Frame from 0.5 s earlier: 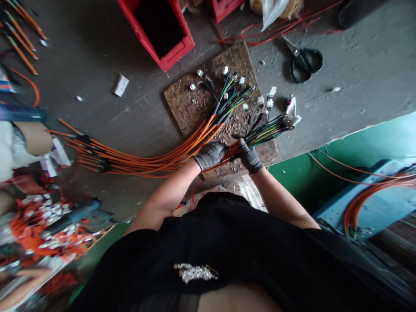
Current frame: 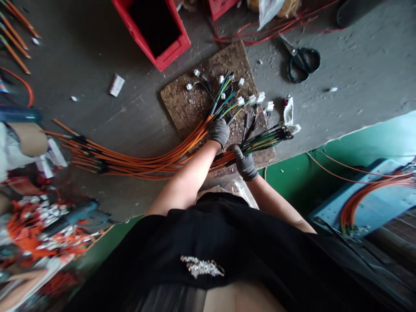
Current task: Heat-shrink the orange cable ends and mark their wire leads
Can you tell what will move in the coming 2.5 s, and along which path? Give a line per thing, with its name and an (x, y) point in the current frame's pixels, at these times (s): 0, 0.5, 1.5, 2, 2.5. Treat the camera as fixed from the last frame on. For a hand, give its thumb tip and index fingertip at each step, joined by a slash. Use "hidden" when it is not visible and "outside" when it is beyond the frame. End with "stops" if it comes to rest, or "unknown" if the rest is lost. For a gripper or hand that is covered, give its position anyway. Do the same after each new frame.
left hand: (226, 127)/(223, 122) (221, 142)/(224, 141) (226, 137)/(225, 135) (214, 150)/(218, 152) unknown
right hand: (233, 146)/(228, 151) (235, 135)/(228, 134) (234, 142)/(231, 148) (233, 141)/(226, 141) (233, 143)/(228, 148)

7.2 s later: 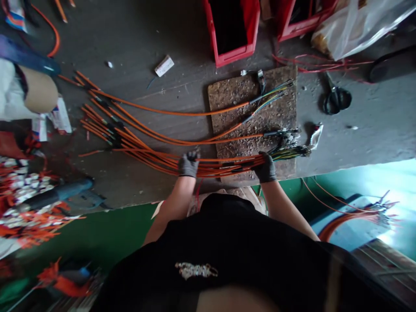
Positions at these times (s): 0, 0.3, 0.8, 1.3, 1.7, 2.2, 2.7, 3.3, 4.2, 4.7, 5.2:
bundle of orange cables with white connectors: (202, 170) (202, 170) (213, 171) (218, 171) (216, 169) (216, 169) (214, 167) (216, 167) (219, 164) (213, 162) (214, 159)
left hand: (189, 153)/(189, 157) (248, 168)/(247, 171) (245, 147)/(244, 147) unknown
right hand: (263, 152)/(260, 153) (262, 153)/(256, 153) (259, 154)/(254, 156) (257, 151)/(252, 154) (260, 148)/(254, 150) (260, 147)/(258, 150) (262, 144)/(258, 144) (263, 145)/(256, 145) (262, 139)/(256, 140) (263, 140)/(257, 140) (262, 134)/(256, 137)

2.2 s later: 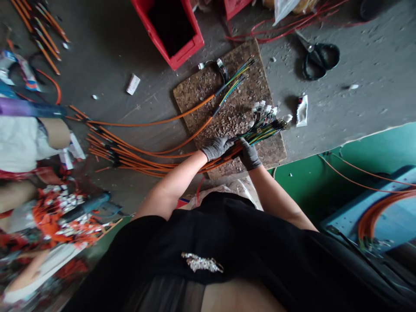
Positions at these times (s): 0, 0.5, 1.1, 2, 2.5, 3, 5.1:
bundle of orange cables with white connectors: (198, 168) (195, 167) (197, 166) (199, 162) (192, 162) (194, 158) (188, 159)
left hand: (233, 142)/(229, 144) (216, 146)/(213, 150) (226, 143)/(221, 148) (222, 132)/(223, 136) (226, 124)/(222, 128) (223, 116)/(222, 118) unknown
right hand: (238, 137)/(239, 141) (238, 134)/(238, 134) (238, 135)/(236, 136) (235, 129)/(233, 130) (236, 130)/(234, 131) (235, 124)/(233, 127) (236, 115)/(235, 117)

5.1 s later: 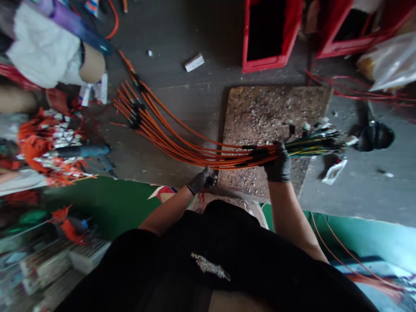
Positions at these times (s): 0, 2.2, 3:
bundle of orange cables with white connectors: (208, 158) (190, 129) (201, 130)
right hand: (277, 144)/(273, 144) (261, 131)/(258, 134) (294, 246)/(288, 245)

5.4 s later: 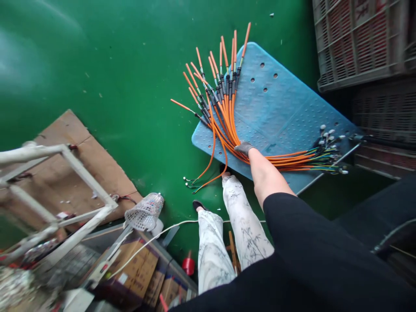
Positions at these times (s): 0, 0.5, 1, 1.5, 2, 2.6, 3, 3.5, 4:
bundle of orange cables with black sleeves: (246, 153) (301, 143) hidden outside hidden hidden hidden outside outside
right hand: (232, 148)/(235, 146) (290, 151)/(293, 151) unknown

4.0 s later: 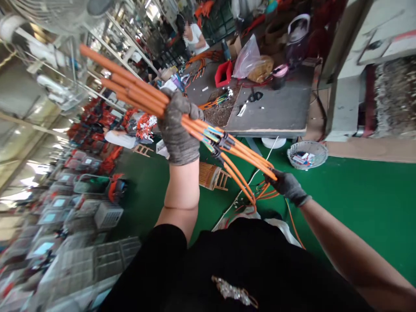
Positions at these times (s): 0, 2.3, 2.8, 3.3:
bundle of orange cables with black sleeves: (261, 178) (190, 151) (174, 119) (184, 116)
right hand: (266, 177)/(263, 171) (209, 131)/(210, 133) (196, 129)/(198, 129) (191, 121)/(194, 122)

